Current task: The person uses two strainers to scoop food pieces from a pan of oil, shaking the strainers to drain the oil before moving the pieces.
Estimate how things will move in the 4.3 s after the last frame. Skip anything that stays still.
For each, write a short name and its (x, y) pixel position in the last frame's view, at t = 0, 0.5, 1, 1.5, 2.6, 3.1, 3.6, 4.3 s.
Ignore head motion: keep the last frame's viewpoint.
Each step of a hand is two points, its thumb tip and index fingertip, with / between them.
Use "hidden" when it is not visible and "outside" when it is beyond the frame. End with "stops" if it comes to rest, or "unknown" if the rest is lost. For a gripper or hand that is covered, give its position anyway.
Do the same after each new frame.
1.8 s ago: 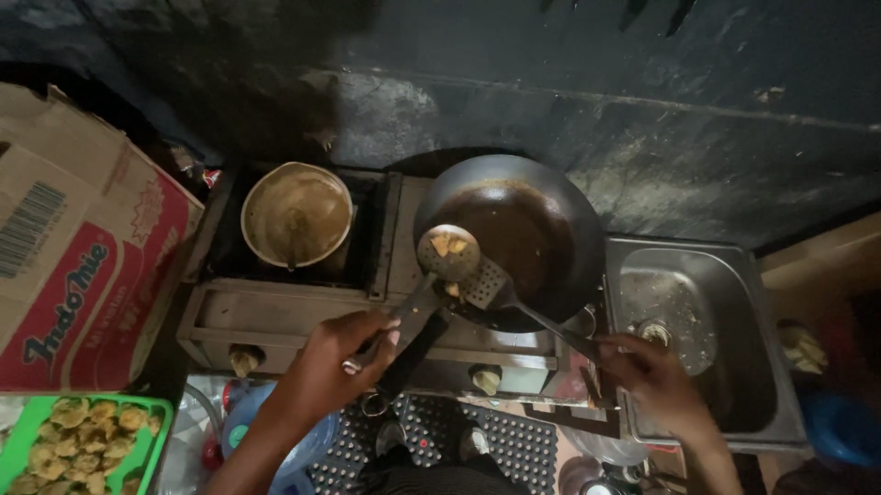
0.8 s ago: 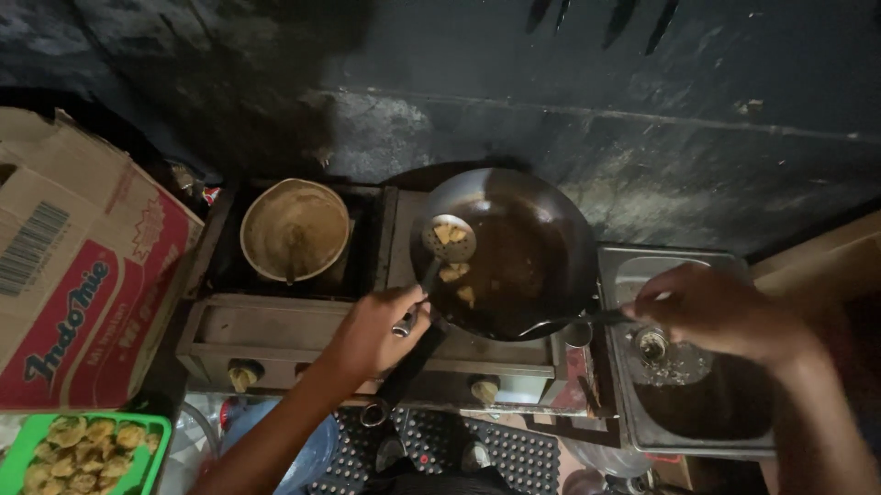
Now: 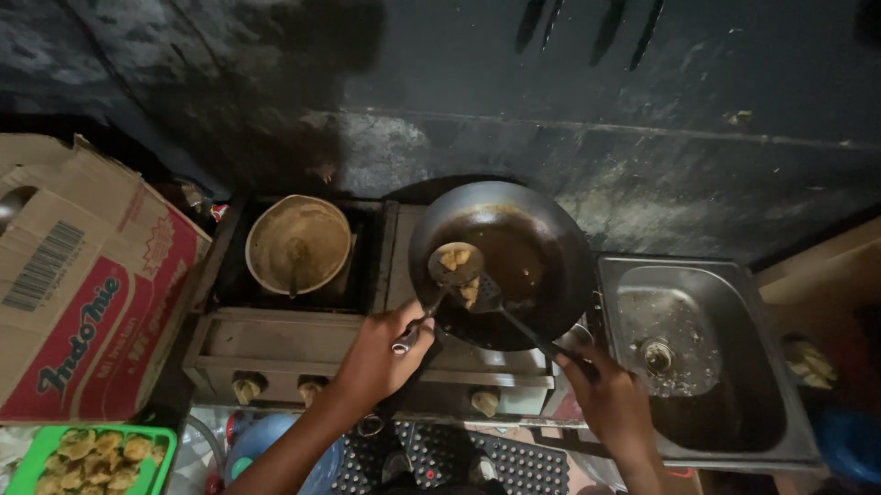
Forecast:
round metal skimmer with dark handle: (439, 297) (459, 276) (454, 288) (448, 293) (420, 321) (429, 313) (428, 298) (442, 294)
slotted metal spatula with dark handle: (524, 329) (557, 327) (580, 305) (565, 283) (528, 334) (538, 341) (533, 341) (568, 293)
bunch of golden fried food pieces: (454, 258) (485, 231) (474, 244) (470, 256) (439, 285) (453, 276) (453, 260) (461, 255)
left hand: (432, 330)/(423, 327) (433, 336)/(430, 317) (436, 356)/(441, 332) (426, 345)/(433, 322) (400, 372)/(405, 350) (403, 367)/(409, 346) (407, 359)/(413, 336) (430, 354)/(437, 331)
right hand: (562, 363)/(575, 346) (620, 383)/(623, 373) (643, 370)/(656, 349) (610, 347)/(626, 325) (589, 373)/(580, 356) (605, 377)/(598, 363) (603, 372)/(595, 359) (635, 352)/(640, 328)

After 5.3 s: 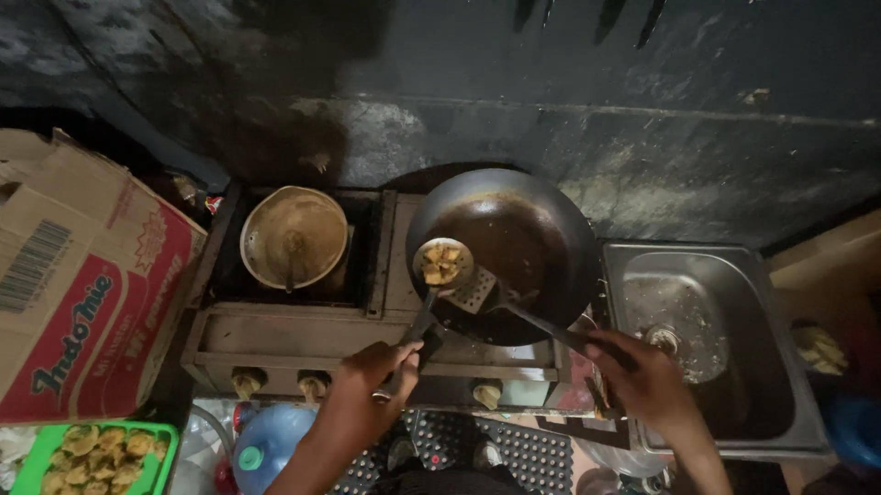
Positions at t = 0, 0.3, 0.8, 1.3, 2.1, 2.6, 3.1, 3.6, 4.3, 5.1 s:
round metal skimmer with dark handle: (428, 302) (429, 302) (440, 286) (449, 296) (470, 309) (507, 317) (515, 314) (525, 302) (532, 326) (524, 313)
slotted metal spatula with dark handle: (531, 318) (534, 327) (610, 315) (600, 291) (579, 288) (582, 282) stops
bunch of golden fried food pieces: (442, 264) (447, 263) (458, 245) (470, 253) (484, 259) (515, 268) (513, 263) (527, 252) (532, 275) (520, 262)
left hand: (415, 371)/(418, 347) (416, 360)/(419, 339) (428, 362)/(434, 336) (435, 367)/(442, 342) (463, 402)/(469, 372) (522, 415)/(518, 385) (539, 402)/(536, 378) (541, 423)/(548, 384) (560, 430)/(554, 422) (475, 473)/(472, 437)
right hand: (587, 351)/(587, 336) (602, 361)/(596, 348) (704, 378)/(696, 360) (667, 367)/(682, 341) (638, 350)/(629, 327) (654, 328)/(651, 298) (643, 393)/(632, 371) (568, 422)/(568, 387) (557, 457)/(544, 415) (543, 423)/(533, 392)

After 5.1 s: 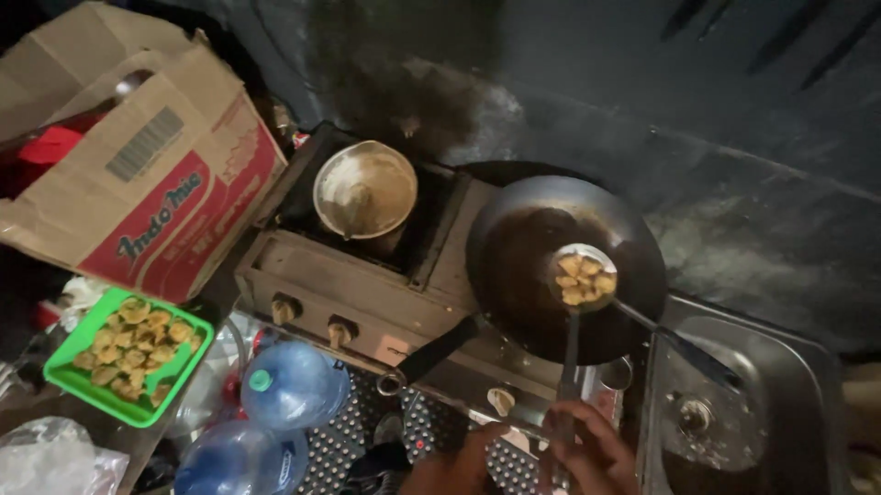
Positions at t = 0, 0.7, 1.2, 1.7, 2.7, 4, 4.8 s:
round metal skimmer with dark handle: (573, 330) (579, 325) (556, 337) (567, 347) (495, 295) (486, 267) (463, 258)
slotted metal spatula with dark handle: (641, 319) (641, 319) (641, 319) (641, 319) (641, 319) (581, 330) (569, 344)
bunch of golden fried food pieces: (584, 279) (580, 270) (556, 280) (569, 295) (535, 260) (525, 240) (507, 227)
left hand: (484, 464)/(494, 429) (481, 436)/(476, 418) (462, 452)/(457, 441) (469, 456)/(481, 462) (439, 355)/(442, 370) (425, 312)/(427, 332) (390, 316)/(407, 323)
right hand: (560, 444)/(557, 410) (573, 431)/(567, 396) (565, 422)/(556, 392) (568, 461)/(563, 420) (699, 400)/(739, 361) (650, 382)/(646, 372) (661, 383)/(642, 401)

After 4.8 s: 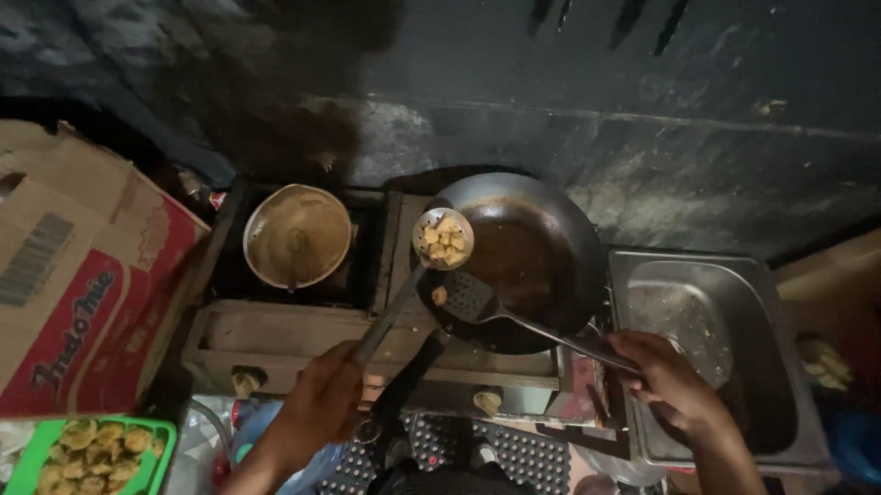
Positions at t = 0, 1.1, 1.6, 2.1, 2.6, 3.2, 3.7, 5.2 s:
round metal skimmer with dark handle: (412, 282) (442, 286) (459, 291) (478, 300) (483, 296) (500, 305) (500, 322) (531, 320)
slotted metal spatula with dark handle: (534, 327) (571, 276) (582, 303) (587, 272) stops
bunch of golden fried food pieces: (445, 241) (473, 249) (485, 247) (490, 251) (491, 245) (509, 254) (502, 271) (507, 272)
left hand: (356, 363)/(376, 362) (385, 354)/(386, 371) (415, 386)/(423, 389) (464, 409)/(465, 399) (478, 400)/(479, 380) (499, 410)/(506, 393) (516, 432)/(516, 403) (449, 459)/(452, 453)
right hand: (621, 339)/(610, 360) (648, 326)/(639, 311) (660, 335)/(644, 329) (666, 281)/(665, 276) (531, 417)/(536, 403) (522, 409)/(502, 395) (510, 413)/(501, 400) (576, 394)/(567, 410)

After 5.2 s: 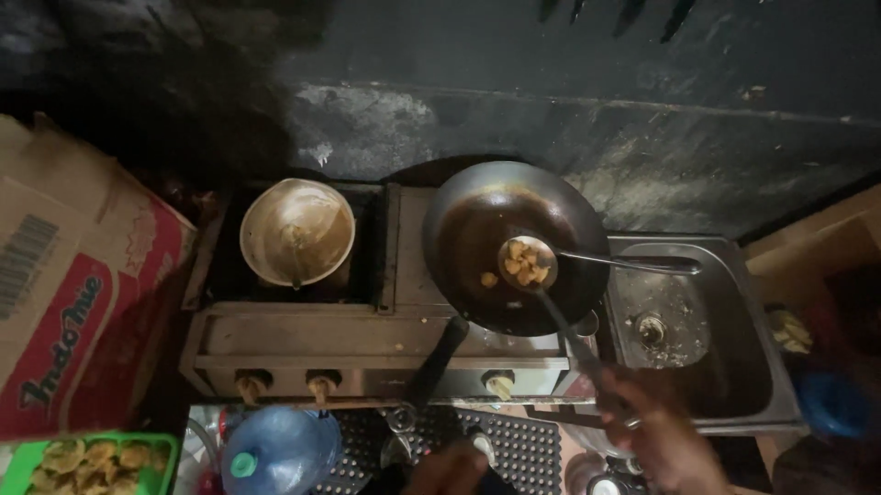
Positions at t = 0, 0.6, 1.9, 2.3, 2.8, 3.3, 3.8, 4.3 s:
round metal skimmer with dark handle: (552, 308) (513, 296) (471, 313) (470, 315) (463, 309) (453, 293) (477, 292) (492, 290)
slotted metal spatula with dark handle: (595, 258) (595, 258) (592, 257) (597, 286) (579, 304) (589, 298) (623, 262) (624, 254)
bunch of golden fried food pieces: (526, 263) (505, 243) (480, 267) (479, 269) (471, 262) (461, 240) (483, 244) (499, 242)
left hand: (472, 449)/(472, 443) (530, 399)/(535, 431) (481, 405)/(473, 433) (484, 403)/(478, 420) (469, 408)/(473, 418) (464, 393)/(468, 397) (484, 391)/(487, 393) (498, 384)/(503, 400)
right hand: (602, 377)/(592, 393) (528, 380)/(514, 375) (662, 263)/(659, 260) (690, 312)/(686, 291) (675, 314)/(664, 305) (704, 314)/(691, 308) (758, 289)/(740, 282) (737, 297)/(735, 285)

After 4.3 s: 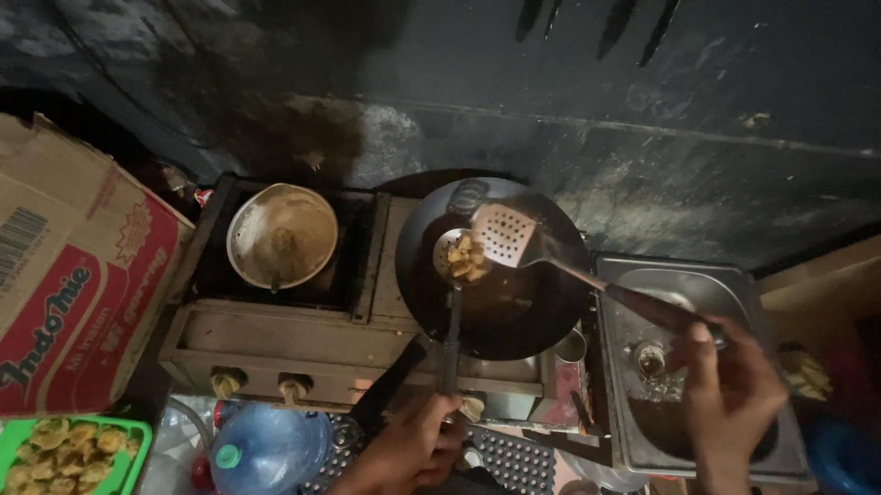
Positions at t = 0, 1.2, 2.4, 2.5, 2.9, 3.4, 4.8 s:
round metal skimmer with dark handle: (456, 305) (417, 302) (452, 292) (449, 284) (442, 268) (445, 290) (460, 294)
slotted metal spatula with dark handle: (585, 278) (542, 336) (564, 278) (571, 279) (591, 247) (573, 248) (594, 287)
bunch of golden fried food pieces: (465, 257) (428, 256) (465, 252) (461, 240) (451, 225) (452, 249) (476, 253)
left hand: (452, 402)/(456, 419) (410, 409)/(419, 403) (444, 376)/(457, 382) (438, 371)/(450, 377) (441, 342)/(450, 348) (445, 356)/(459, 367) (445, 385)/(446, 396)
right hand: (699, 331)/(700, 318) (646, 352)/(634, 347) (643, 301)/(643, 293) (656, 304)/(658, 295) (668, 272)/(676, 255) (648, 272)/(649, 257) (695, 340)/(684, 326)

